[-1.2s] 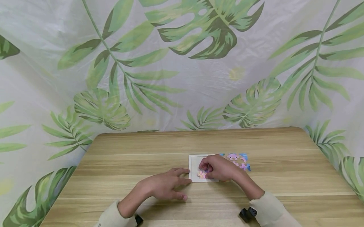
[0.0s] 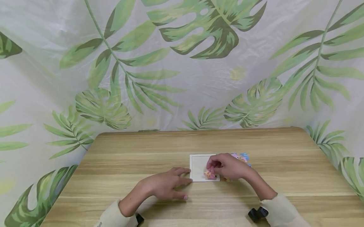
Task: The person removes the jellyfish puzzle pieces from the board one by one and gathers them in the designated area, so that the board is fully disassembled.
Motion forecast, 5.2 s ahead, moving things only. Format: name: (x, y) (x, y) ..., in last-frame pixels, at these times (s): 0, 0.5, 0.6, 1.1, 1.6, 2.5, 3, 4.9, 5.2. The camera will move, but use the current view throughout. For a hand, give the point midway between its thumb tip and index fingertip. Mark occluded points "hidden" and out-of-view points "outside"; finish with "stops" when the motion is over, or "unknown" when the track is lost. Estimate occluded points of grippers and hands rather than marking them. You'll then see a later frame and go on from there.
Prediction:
pink and orange puzzle piece: (210, 174) (224, 175) (227, 176) (237, 178) stops
right hand: (204, 170) (217, 170) (219, 171) (229, 174) (230, 174) (226, 173) (216, 170) (206, 169) (211, 168)

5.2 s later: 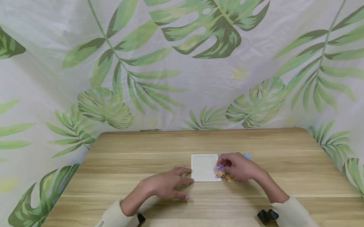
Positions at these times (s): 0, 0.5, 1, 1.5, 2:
blue, purple and orange corner puzzle piece: (220, 172) (234, 174) (245, 178) (252, 180) hidden
right hand: (213, 168) (226, 170) (237, 173) (243, 175) unknown

